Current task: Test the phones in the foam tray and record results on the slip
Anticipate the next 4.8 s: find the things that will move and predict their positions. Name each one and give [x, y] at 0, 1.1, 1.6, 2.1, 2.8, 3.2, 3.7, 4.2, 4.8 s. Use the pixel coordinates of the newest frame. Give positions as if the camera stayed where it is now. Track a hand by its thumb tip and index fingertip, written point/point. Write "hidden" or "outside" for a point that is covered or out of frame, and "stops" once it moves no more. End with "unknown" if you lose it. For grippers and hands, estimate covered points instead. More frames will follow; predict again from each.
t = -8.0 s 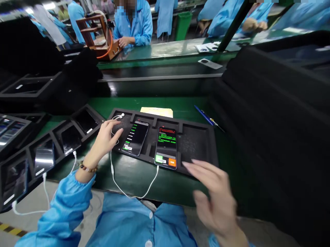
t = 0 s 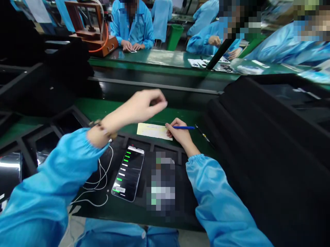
blue pen: [182, 128] [157, 116] [157, 118] [158, 118] [157, 118] [169, 127] stops
black pen: [204, 136] [204, 136] [204, 136] [204, 136] [204, 136] [198, 134] [190, 132] [180, 129] [168, 125]
left hand: [159, 114]/[158, 112] [153, 128]/[150, 123] stops
right hand: [162, 124]/[171, 127] [150, 122]/[161, 127] [151, 123]/[160, 127] [153, 124]/[160, 127] [152, 123]/[160, 127] [182, 129]/[177, 126] [199, 137]/[197, 131] [167, 113]/[171, 116] [151, 124]/[159, 128]

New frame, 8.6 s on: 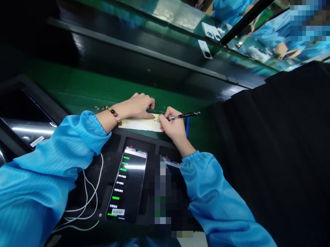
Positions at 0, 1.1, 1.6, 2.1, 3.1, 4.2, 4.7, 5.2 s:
black pen: [178, 117] [179, 116] [179, 116] [179, 116] [205, 134] hidden hidden [205, 130]
small yellow sticker: hidden hidden hidden hidden [155, 120] hidden hidden [169, 184]
left hand: [154, 118]/[151, 111] [153, 118]/[151, 111] [154, 118]/[151, 111] [154, 117]/[151, 111] [149, 128]/[148, 113] [168, 126]/[165, 129] [161, 122]/[161, 125] [153, 126]/[155, 120]
right hand: [159, 116]/[166, 119] [161, 116]/[168, 119] [161, 116]/[168, 119] [161, 116]/[168, 119] [210, 127]/[201, 121] unknown

